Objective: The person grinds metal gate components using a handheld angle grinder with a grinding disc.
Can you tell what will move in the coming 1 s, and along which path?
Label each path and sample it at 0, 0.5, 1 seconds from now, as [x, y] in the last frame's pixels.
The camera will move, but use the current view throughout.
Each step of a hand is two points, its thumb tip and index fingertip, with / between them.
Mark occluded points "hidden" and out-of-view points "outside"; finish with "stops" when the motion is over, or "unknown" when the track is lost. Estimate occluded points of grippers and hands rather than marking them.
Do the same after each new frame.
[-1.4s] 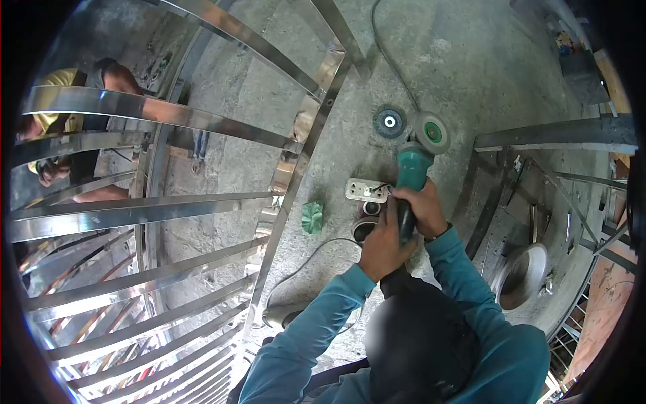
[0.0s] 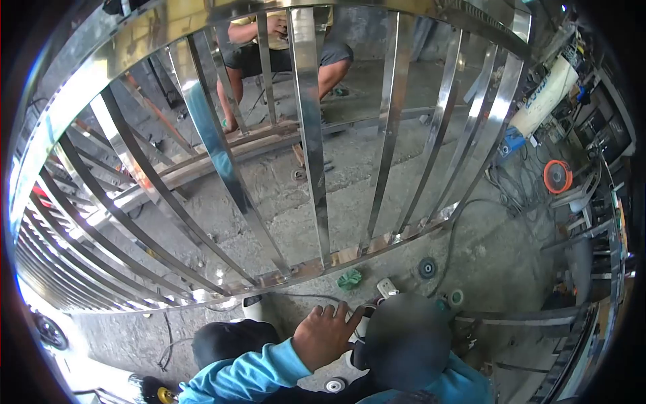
left hand: [351, 345]/[362, 306] [348, 339]/[353, 299] [364, 337]/[370, 295]

